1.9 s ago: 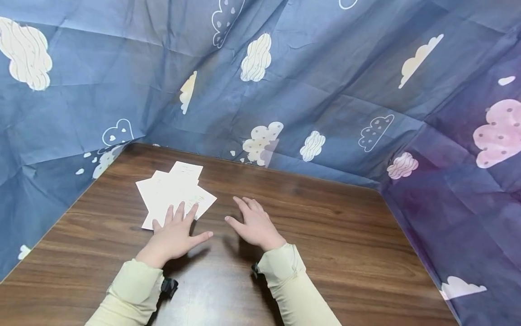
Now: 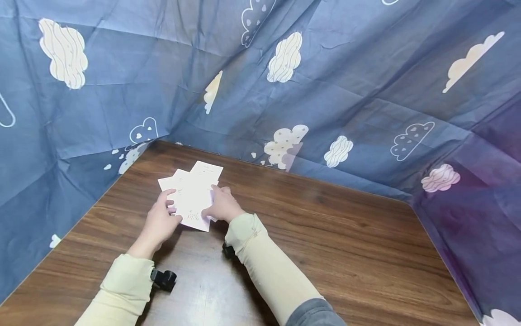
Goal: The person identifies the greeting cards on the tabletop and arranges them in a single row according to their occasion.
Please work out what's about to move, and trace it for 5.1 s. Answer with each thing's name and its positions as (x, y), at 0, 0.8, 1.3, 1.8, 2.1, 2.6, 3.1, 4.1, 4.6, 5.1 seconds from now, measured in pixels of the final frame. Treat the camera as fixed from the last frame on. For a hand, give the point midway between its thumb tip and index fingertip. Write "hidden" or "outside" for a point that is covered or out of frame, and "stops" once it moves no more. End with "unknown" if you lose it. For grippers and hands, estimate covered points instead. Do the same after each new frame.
white greeting card with gold lettering: (195, 202) (224, 220) (248, 221) (280, 232) (306, 247) (333, 254) (362, 269) (389, 282) (392, 283) (396, 277)
left hand: (185, 204) (199, 203) (222, 208) (252, 213) (275, 235) (300, 245) (327, 268) (372, 310) (365, 306) (322, 254)
right hand: (217, 198) (256, 212) (277, 219) (306, 234) (327, 238) (352, 247) (373, 250) (381, 252) (382, 249) (360, 227)

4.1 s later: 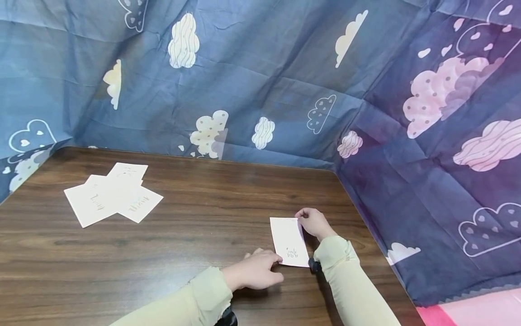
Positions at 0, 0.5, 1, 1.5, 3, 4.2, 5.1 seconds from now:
white greeting card with gold lettering: (289, 241) (289, 240) (278, 234) stops
white greeting card with gold lettering: (96, 200) (96, 200) (96, 200) (96, 200) (98, 198) (105, 194) (95, 190)
left hand: (291, 270) (285, 268) (247, 231) (205, 206) (89, 177) (102, 181) (78, 172)
right hand: (306, 219) (306, 216) (283, 200) (247, 197) (258, 228) (283, 261) (282, 263)

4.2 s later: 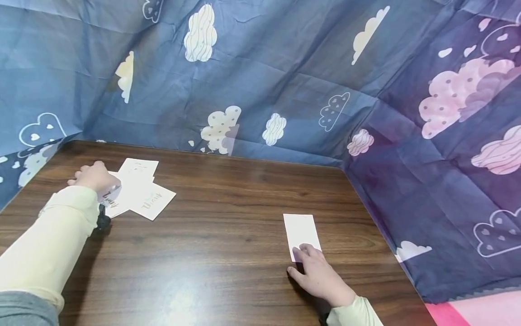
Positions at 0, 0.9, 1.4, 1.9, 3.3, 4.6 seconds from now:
white greeting card with gold lettering: (116, 190) (106, 187) hidden hidden (180, 173) (238, 220)
left hand: (114, 178) (89, 168) unknown

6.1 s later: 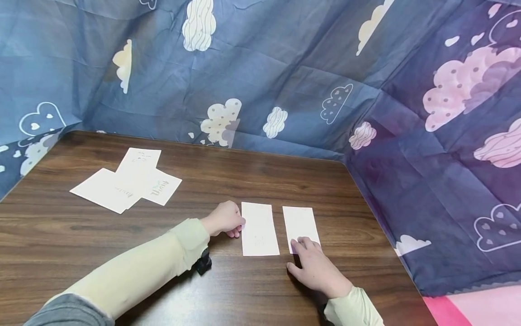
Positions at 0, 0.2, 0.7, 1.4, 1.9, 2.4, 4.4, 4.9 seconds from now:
white thank-you card with teal motif: (152, 182) (152, 182) (152, 182) (152, 182) (152, 182) (153, 183) (153, 208) (166, 184)
left hand: (248, 226) (249, 225) (239, 220) (195, 187) (153, 175) (161, 182) (167, 189) (166, 170)

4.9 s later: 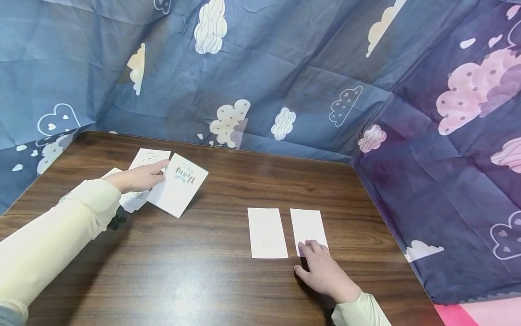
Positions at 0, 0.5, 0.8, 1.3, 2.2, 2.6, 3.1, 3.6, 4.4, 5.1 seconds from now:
white thank-you card with teal motif: (177, 185) (179, 172) (183, 172) (186, 176) (208, 212) (217, 220) (220, 230) (225, 233) stops
left hand: (175, 171) (179, 164) (176, 161) (190, 153) (223, 185) (232, 193) (236, 204) (239, 207) (240, 207) (188, 175)

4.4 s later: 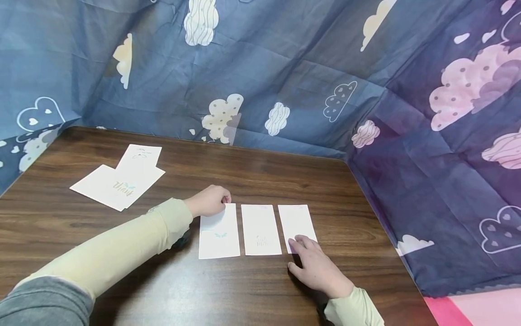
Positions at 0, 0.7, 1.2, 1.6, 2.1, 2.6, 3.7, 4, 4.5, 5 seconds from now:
white thank-you card with teal motif: (133, 183) (133, 183) (133, 183) (126, 184) (132, 178) (133, 162) (147, 179) (156, 196) (163, 214) (166, 231)
left hand: (233, 204) (180, 172) (137, 167) (145, 176) (149, 170) (130, 152) (143, 174) (151, 187) (156, 208) (157, 223)

